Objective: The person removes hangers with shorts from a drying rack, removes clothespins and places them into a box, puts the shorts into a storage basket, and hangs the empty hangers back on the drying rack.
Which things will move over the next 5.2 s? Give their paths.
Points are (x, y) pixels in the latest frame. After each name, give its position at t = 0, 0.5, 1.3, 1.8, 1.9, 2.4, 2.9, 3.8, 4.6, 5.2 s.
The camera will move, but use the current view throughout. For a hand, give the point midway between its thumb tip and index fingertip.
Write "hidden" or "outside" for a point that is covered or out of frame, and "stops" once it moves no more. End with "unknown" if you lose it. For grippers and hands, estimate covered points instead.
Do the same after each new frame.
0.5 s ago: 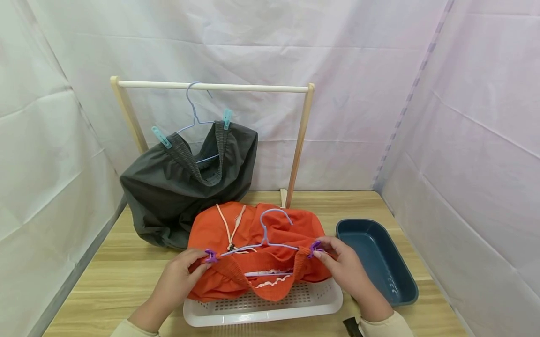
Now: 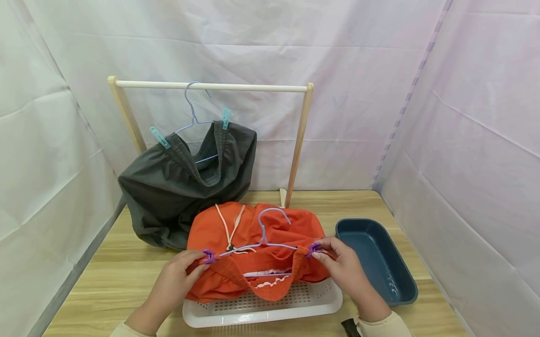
purple clothespin: (314, 249) (315, 250) (317, 247) (324, 242) (325, 241) (331, 234) (343, 225) (350, 223) (351, 227) (351, 233)
right hand: (314, 253) (315, 254) (320, 251) (325, 245) (327, 244) (334, 237) (345, 227) (350, 224) (351, 232) (350, 237)

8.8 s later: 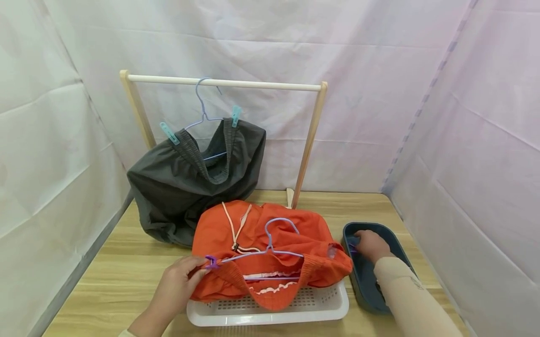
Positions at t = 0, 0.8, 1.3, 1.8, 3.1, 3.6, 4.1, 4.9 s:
right hand: (359, 243) (365, 230) (363, 227) (360, 228) (289, 248) (263, 252) (242, 252) (214, 255)

